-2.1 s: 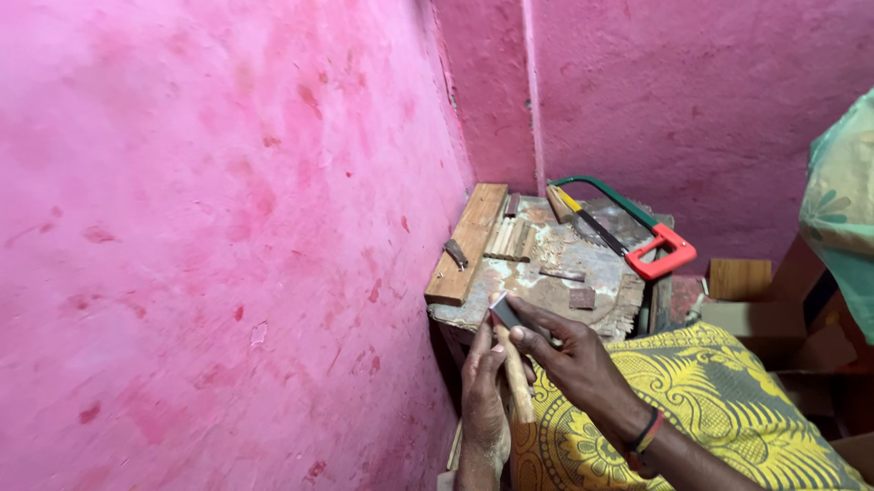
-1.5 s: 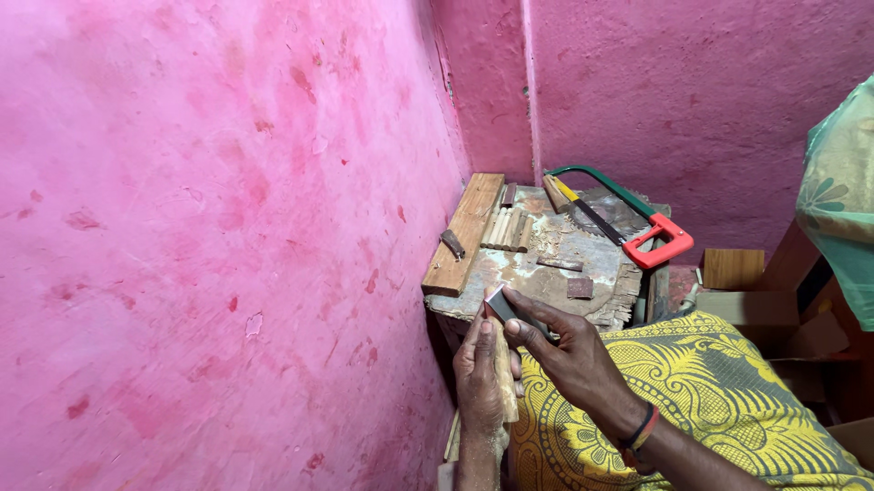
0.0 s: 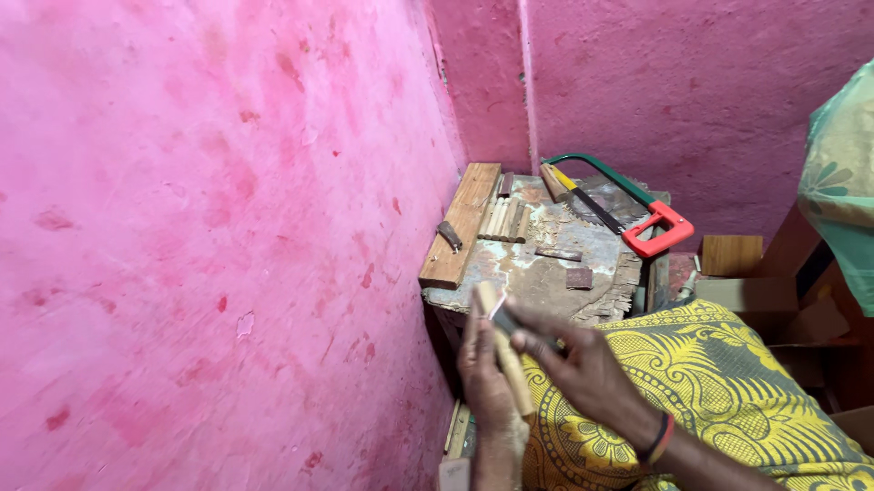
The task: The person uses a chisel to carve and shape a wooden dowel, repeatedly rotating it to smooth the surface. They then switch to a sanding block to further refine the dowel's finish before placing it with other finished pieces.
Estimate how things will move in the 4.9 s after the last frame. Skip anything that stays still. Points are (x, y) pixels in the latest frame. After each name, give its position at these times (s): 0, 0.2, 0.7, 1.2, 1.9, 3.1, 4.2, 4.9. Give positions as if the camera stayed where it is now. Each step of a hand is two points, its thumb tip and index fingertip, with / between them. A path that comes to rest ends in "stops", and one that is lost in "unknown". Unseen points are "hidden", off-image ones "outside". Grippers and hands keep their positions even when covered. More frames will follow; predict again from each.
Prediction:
light wooden dowel: (507, 353) (492, 352) (488, 352) (492, 355) (493, 355) (494, 351) (508, 356) (506, 355)
wooden-handled chisel: (516, 329) (505, 328) (497, 340) (507, 340) (502, 327) (503, 327) (512, 321) (513, 316)
left hand: (484, 325)/(477, 294) (466, 323)/(464, 292) (459, 323)/(458, 295) (467, 332)/(463, 304) (469, 328)/(466, 299) (472, 325)/(468, 293) (492, 332)/(479, 299) (486, 331)/(480, 298)
right hand: (520, 345)/(509, 303) (507, 343)/(501, 310) (498, 356)/(488, 318) (506, 352)/(501, 318) (503, 340)/(496, 310) (503, 337)/(495, 306) (513, 333)/(506, 303) (514, 324)/(505, 298)

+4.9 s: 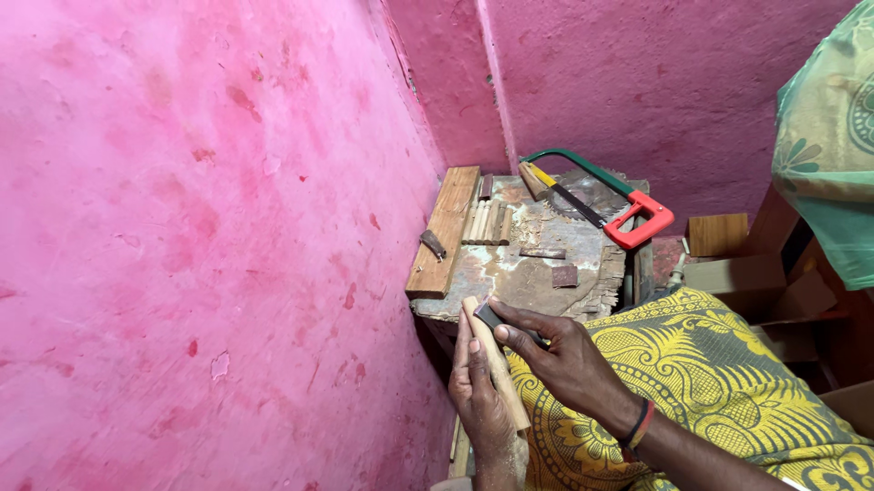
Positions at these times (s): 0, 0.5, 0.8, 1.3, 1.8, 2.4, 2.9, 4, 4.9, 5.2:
light wooden dowel: (497, 364) (479, 363) (521, 370) (499, 365) (510, 367) (498, 368) (540, 370) (535, 374) (490, 320) (500, 316)
wooden-handled chisel: (500, 325) (491, 351) (508, 298) (497, 323) (503, 300) (500, 342) (516, 274) (554, 287) (575, 357) (585, 352)
left hand: (474, 342)/(467, 308) (458, 344)/(450, 310) (500, 343)/(493, 313) (474, 342)/(469, 308) (488, 340)/(475, 312) (472, 343)/(464, 310) (520, 339)/(511, 308) (514, 344)/(513, 315) (482, 330)/(498, 310) (497, 327)/(505, 308)
right hand: (501, 333)/(491, 306) (492, 360)/(482, 328) (509, 310)/(498, 287) (494, 334)/(487, 305) (500, 308)/(494, 286) (499, 350)/(491, 319) (515, 286)/(508, 265) (546, 281)/(532, 259) (550, 289)/(525, 313) (560, 286)/(539, 315)

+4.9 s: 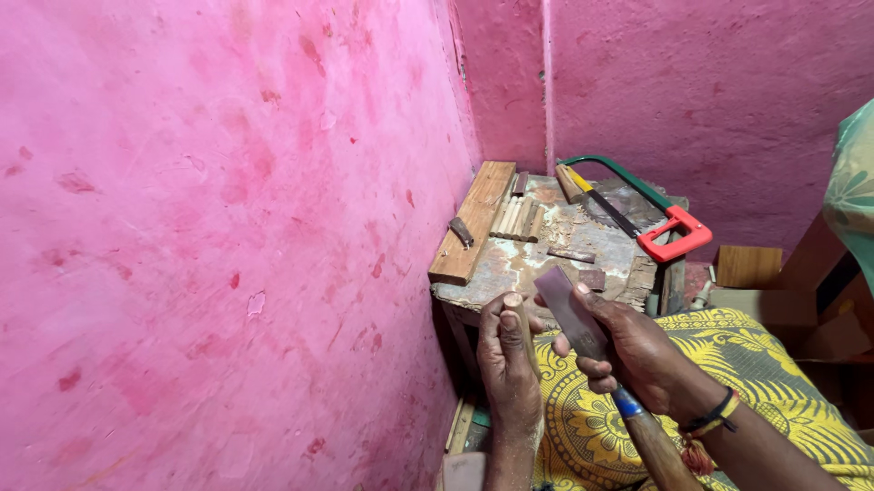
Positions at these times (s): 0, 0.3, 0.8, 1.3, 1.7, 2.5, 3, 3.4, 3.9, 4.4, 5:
light wooden dowel: (515, 306) (526, 303) (492, 342) (528, 315) (568, 325) (512, 316) (516, 294) (509, 310) (507, 313) (505, 335) (502, 332)
wooden-handled chisel: (595, 355) (605, 351) (604, 374) (610, 353) (617, 345) (605, 354) (611, 360) (613, 388) (621, 404) (606, 403) (535, 356)
left hand: (506, 314)/(524, 298) (522, 313)/(531, 297) (433, 332)/(444, 322) (486, 317)/(492, 316) (564, 348)/(566, 354) (499, 296)/(516, 299) (509, 282)/(527, 288) (490, 284)/(523, 292) (485, 295)/(515, 293) (489, 313)/(513, 308) (480, 312)/(494, 299)
right hand: (580, 284)/(549, 306) (589, 282)/(563, 309) (567, 302)/(542, 335) (595, 288)/(574, 297) (598, 278)/(573, 284) (571, 295)/(555, 309) (575, 294)/(559, 310) (571, 319)/(549, 331) (573, 327)/(558, 344) (562, 346)/(551, 356) (531, 367)/(518, 334)

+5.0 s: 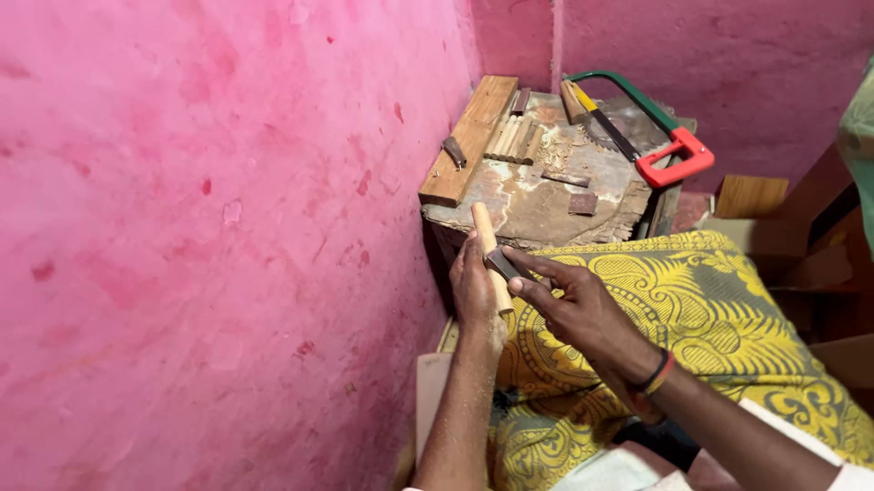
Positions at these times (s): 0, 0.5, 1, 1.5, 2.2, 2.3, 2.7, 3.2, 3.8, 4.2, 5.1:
light wooden dowel: (490, 255) (495, 256) (492, 256) (499, 253) (485, 265) (479, 268) (469, 273) (470, 271) (468, 280) (480, 284) (529, 232)
wooden-handled chisel: (516, 276) (517, 279) (515, 279) (521, 261) (507, 279) (504, 279) (495, 285) (497, 284) (497, 287) (507, 284) (568, 323)
left hand: (468, 235)/(484, 223) (472, 236)/(486, 223) (471, 239)/(482, 226) (476, 232)/(499, 225) (458, 245)/(483, 238) (453, 248)/(476, 238) (448, 248)/(463, 233) (447, 248)/(467, 232) (451, 251)/(452, 227) (459, 263)/(477, 247) (454, 297)/(442, 304)
right hand: (511, 285)/(502, 255) (514, 289)/(506, 262) (514, 291)/(504, 263) (518, 270)/(512, 242) (509, 289)/(499, 263) (506, 290)/(497, 264) (500, 294)/(490, 267) (500, 294)/(487, 262) (498, 294)/(486, 269) (503, 297)/(496, 268) (525, 262)/(536, 271)

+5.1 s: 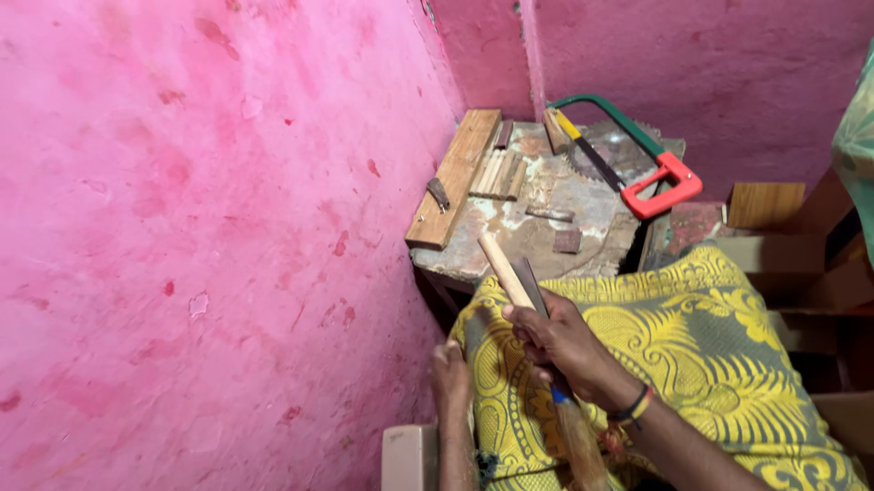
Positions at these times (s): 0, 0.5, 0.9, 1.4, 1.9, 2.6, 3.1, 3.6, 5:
light wooden dowel: (508, 278) (519, 284) (534, 274) (559, 271) (541, 202) (502, 202) (517, 198) (536, 210) (528, 204)
wooden-handled chisel: (553, 371) (561, 378) (571, 369) (593, 350) (575, 263) (523, 222) (536, 222) (540, 204) (539, 219)
left hand: (451, 336)/(442, 341) (477, 369)/(520, 353) (514, 343)/(552, 339) (481, 357)/(485, 358) (535, 204)/(545, 216) (484, 193)/(484, 194) (504, 192)/(512, 187) (515, 195)/(521, 192) (511, 188)/(522, 183)
right hand: (505, 311)/(519, 317) (519, 313)/(520, 313) (531, 304)/(527, 296) (562, 294)/(567, 301) (542, 224)/(551, 195) (527, 232)/(520, 221) (543, 228)/(536, 216) (541, 212)/(536, 196) (552, 213)/(549, 202)

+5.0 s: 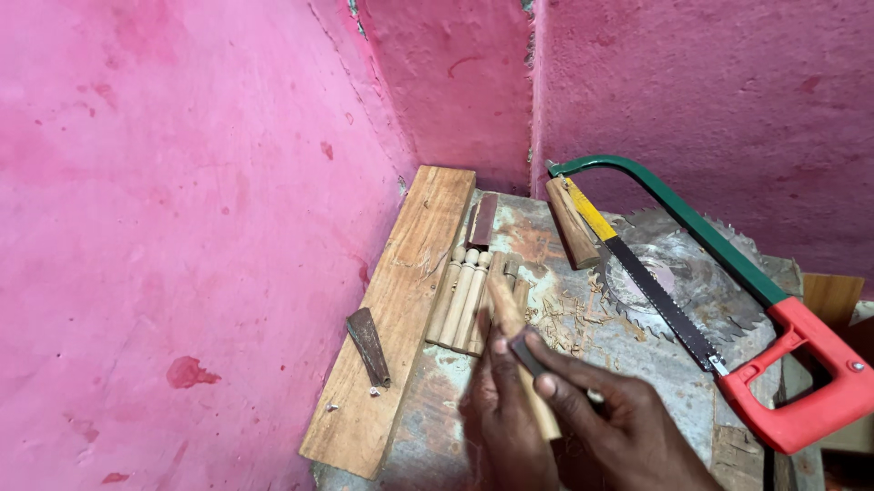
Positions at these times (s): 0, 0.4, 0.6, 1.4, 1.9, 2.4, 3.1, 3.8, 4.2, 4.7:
light wooden dowel: (523, 357) (545, 364) (530, 361) (523, 360) (510, 359) (534, 361) (517, 356) (539, 367) (501, 356) (535, 362)
wooden-handled chisel: (535, 363) (549, 337) (539, 350) (539, 365) (532, 369) (551, 344) (535, 368) (542, 344) (561, 344) (547, 356)
left hand: (495, 335)/(508, 304) (509, 343)/(533, 322) (498, 336)/(528, 317) (494, 343)/(534, 328) (483, 336)/(502, 305) (504, 342)/(527, 322) (497, 347)/(499, 315) (508, 343)/(528, 315) (472, 334)/(506, 319) (500, 339)/(514, 314)
right hand: (560, 362)/(548, 328) (558, 365)/(546, 329) (553, 374)/(539, 332) (549, 381)/(534, 346) (540, 388)/(523, 344) (557, 359)/(540, 315) (545, 386)/(529, 339) (546, 372)/(535, 332) (562, 370)/(552, 332) (551, 377)/(532, 334)

